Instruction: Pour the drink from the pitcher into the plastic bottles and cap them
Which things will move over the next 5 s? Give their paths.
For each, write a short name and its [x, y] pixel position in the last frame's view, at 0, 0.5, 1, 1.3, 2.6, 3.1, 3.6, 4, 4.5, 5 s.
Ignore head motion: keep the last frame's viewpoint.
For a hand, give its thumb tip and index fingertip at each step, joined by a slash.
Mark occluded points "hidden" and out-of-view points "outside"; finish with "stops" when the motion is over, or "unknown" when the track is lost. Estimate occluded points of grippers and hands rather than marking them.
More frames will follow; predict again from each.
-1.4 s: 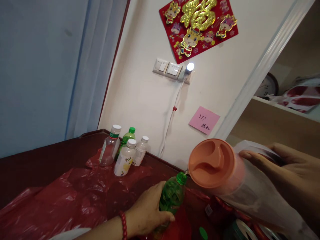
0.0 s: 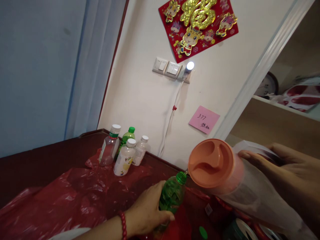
clear pitcher with orange lid: [244, 186] [244, 186] [244, 186] [243, 186] [243, 187] [243, 186] [239, 186] [259, 191] [235, 171] [217, 178]
left hand: [172, 221]/[174, 191] [172, 222]/[174, 192] [173, 221]/[174, 191] [173, 221]/[174, 192] [172, 221]/[175, 191] [173, 220]/[175, 192] [169, 218]/[175, 193] [169, 213]/[175, 186] [172, 209]/[174, 182] [170, 206]/[171, 178]
right hand: [241, 152]/[257, 165] [241, 152]/[257, 165] [243, 152]/[256, 164] [242, 152]/[255, 165] [241, 152]/[253, 164] [242, 153]/[251, 162] [240, 154]/[258, 172] [255, 159]/[264, 181] [239, 159]/[234, 169] [214, 171]/[211, 173]

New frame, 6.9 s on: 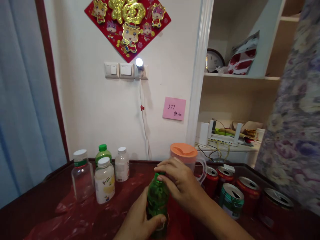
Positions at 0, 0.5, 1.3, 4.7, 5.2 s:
green plastic bottle: [158, 203] [158, 205] [159, 202] hidden [146, 178]
green bottle cap: [159, 175] [159, 175] [161, 170] hidden [140, 154]
right hand: [161, 175]/[153, 174] [160, 175]/[152, 172] [167, 175]/[154, 172] [176, 166]/[175, 150] [199, 147]/[201, 146]

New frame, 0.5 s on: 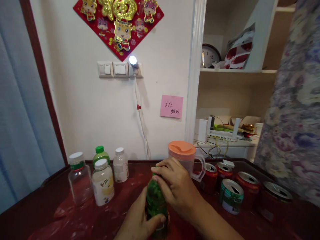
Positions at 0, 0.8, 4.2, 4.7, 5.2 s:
clear pitcher with orange lid: [182, 158] [182, 158] [182, 158] [182, 158] [186, 167]
green plastic bottle: [156, 205] [157, 202] hidden [144, 179] [154, 167]
green bottle cap: [155, 175] [157, 170] hidden [136, 154] [149, 143]
right hand: [157, 175]/[148, 172] [163, 175]/[150, 173] [172, 165]/[172, 149] [197, 144]/[198, 143] [194, 147]/[195, 147]

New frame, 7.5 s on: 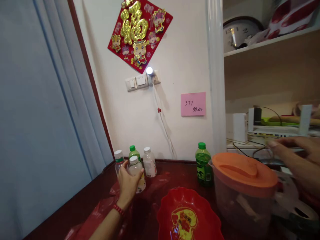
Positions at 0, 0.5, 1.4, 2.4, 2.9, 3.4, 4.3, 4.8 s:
clear pitcher with orange lid: [243, 195] [243, 195] [243, 195] [243, 195] [243, 195] [243, 195] [239, 194] [231, 193]
clear bottle with white and yellow label: [137, 175] [137, 175] [159, 181] [172, 194] [177, 201] [178, 199] [176, 198] [174, 201]
white bottle cap: [134, 159] [136, 160] [180, 181] [188, 148] outside outside hidden hidden
left hand: [140, 168]/[128, 161] [144, 174]/[134, 169] [157, 187]/[158, 171] [184, 210]/[175, 183] [188, 213]/[180, 190] [186, 209]/[179, 186] [185, 214]/[181, 187] [183, 218]/[181, 189]

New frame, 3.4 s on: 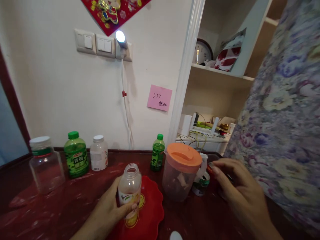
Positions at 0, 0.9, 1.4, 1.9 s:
clear pitcher with orange lid: [181, 172] [180, 175] [175, 176] [169, 178]
left hand: [136, 199]/[132, 178] [134, 204]/[135, 179] [132, 209]/[134, 181] [132, 213]/[133, 185]
right hand: [211, 170]/[209, 168] [202, 167]/[199, 175] unknown

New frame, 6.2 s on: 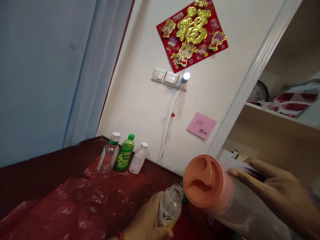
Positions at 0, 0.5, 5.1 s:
clear pitcher with orange lid: [233, 199] [232, 199] [236, 193]
left hand: [169, 237]/[171, 203] [167, 233]/[171, 200] [168, 230]/[173, 199]

